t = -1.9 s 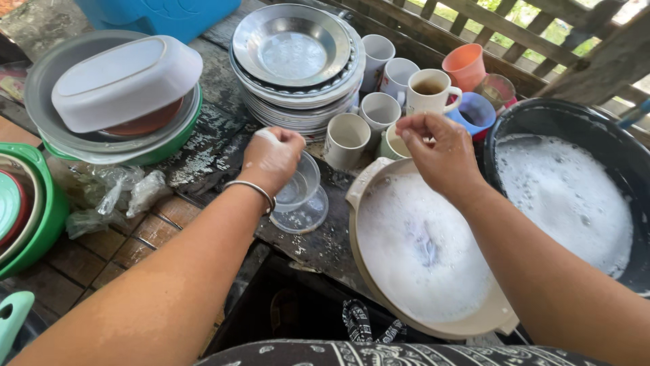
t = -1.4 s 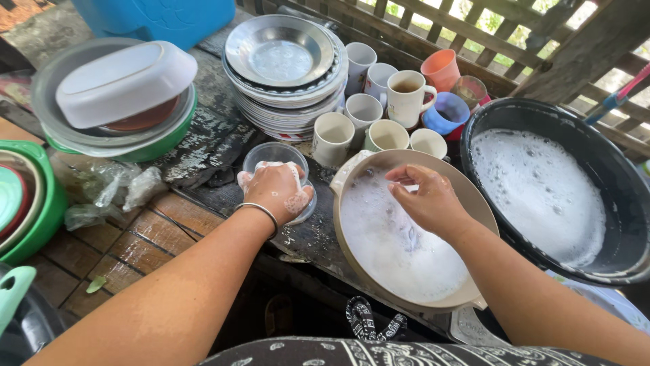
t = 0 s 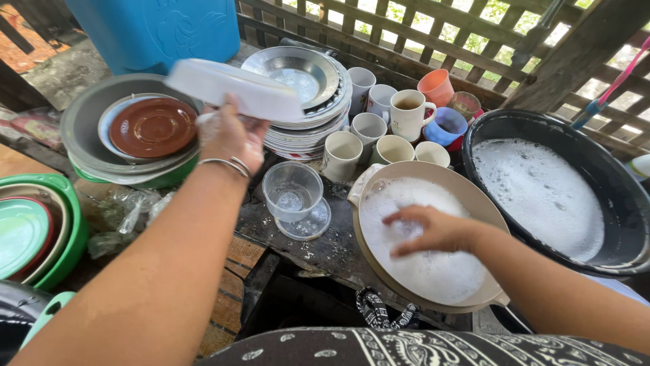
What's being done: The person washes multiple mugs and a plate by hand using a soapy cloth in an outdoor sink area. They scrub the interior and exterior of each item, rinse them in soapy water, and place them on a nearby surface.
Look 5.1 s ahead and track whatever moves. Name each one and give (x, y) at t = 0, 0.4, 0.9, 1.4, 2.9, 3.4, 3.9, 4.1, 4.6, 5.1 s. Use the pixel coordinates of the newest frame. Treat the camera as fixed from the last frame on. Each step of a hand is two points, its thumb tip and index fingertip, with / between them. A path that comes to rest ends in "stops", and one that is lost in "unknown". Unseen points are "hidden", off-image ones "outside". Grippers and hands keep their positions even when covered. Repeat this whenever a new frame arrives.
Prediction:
white oval dish with floral print: (236, 89) (360, 139) (389, 192) (402, 217) (401, 199) (467, 220) (475, 194) (492, 190) (511, 188) (455, 142)
soapy light purple cloth: hidden hidden hidden hidden (454, 194) (492, 192) (532, 183) (562, 171) (565, 134) (498, 197)
left hand: (229, 94)/(221, 85) (341, 117)/(350, 110) (356, 131)/(368, 145) (389, 176)/(390, 178) (389, 142)/(397, 159) (481, 221)/(454, 192) (490, 195)/(449, 172) (494, 198)/(447, 165) (560, 176)/(507, 145) (437, 83)/(400, 93)
right hand: (398, 255)/(387, 220) (412, 264)/(408, 225) (417, 230)/(417, 205) (424, 247)/(425, 232) (442, 178)/(442, 169) (478, 174)/(468, 165) (539, 143)/(522, 140) (560, 124)/(545, 130) (560, 86)/(553, 90) (528, 165)/(501, 160)

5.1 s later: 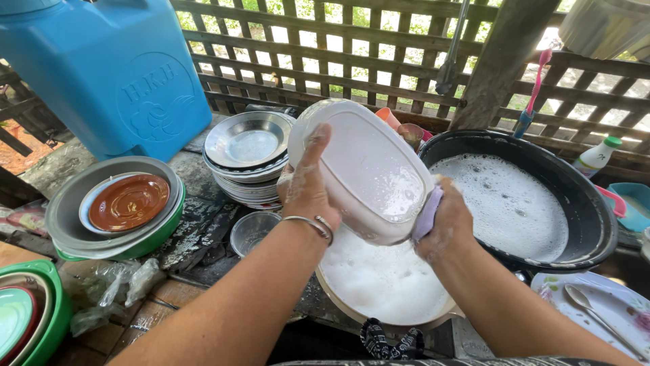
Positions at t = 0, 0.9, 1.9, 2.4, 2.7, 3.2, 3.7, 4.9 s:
white oval dish with floral print: (362, 171) (354, 249) (353, 227) (386, 214) (386, 221) (367, 211) (369, 211) (364, 205)
soapy light purple cloth: (428, 211) (387, 261) (359, 259) (346, 223) (355, 215) (358, 249) (353, 242) (385, 191)
left hand: (322, 129)/(315, 138) (338, 231)/(335, 224) (340, 192)/(341, 190) (340, 172)/(352, 178) (346, 182)/(358, 187) (348, 167)/(353, 165) (343, 166)/(345, 168) (328, 170)/(332, 164)
right hand: (446, 179)/(427, 178) (392, 261)/(405, 244) (362, 269)/(356, 254) (342, 209)/(337, 198) (359, 220)/(354, 195) (362, 250)/(352, 245) (361, 256)/(355, 247) (399, 212)/(383, 204)

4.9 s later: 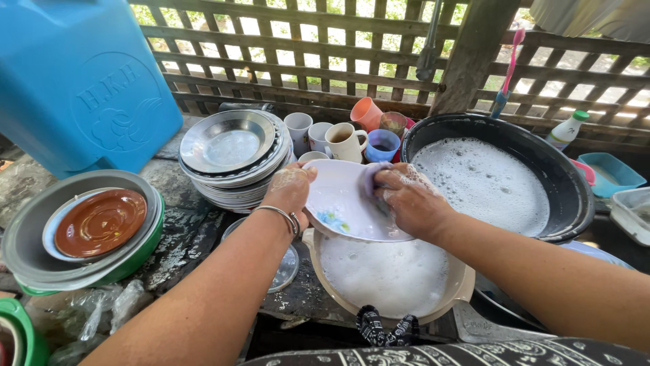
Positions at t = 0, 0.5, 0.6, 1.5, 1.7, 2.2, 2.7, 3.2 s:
white oval dish with floral print: (355, 200) (380, 183) (380, 187) (361, 184) (335, 191) (321, 191) (326, 213) (349, 218)
soapy light purple cloth: (376, 184) (331, 180) (336, 173) (328, 208) (358, 222) (361, 228) (364, 234) (366, 241)
left hand: (316, 167)/(318, 160) (320, 158)/(324, 147) (324, 158)/(327, 147) (313, 153)/(319, 147) (302, 152)/(303, 143) (287, 150)/(288, 140) (293, 169)/(295, 157) (318, 195)/(311, 198)
right hand: (391, 205)/(375, 197) (321, 218)/(314, 197) (316, 232)/(319, 186) (319, 232)/(309, 202) (364, 228)/(353, 207) (406, 282)/(386, 271) (379, 254)/(380, 250) (341, 217)/(329, 220)

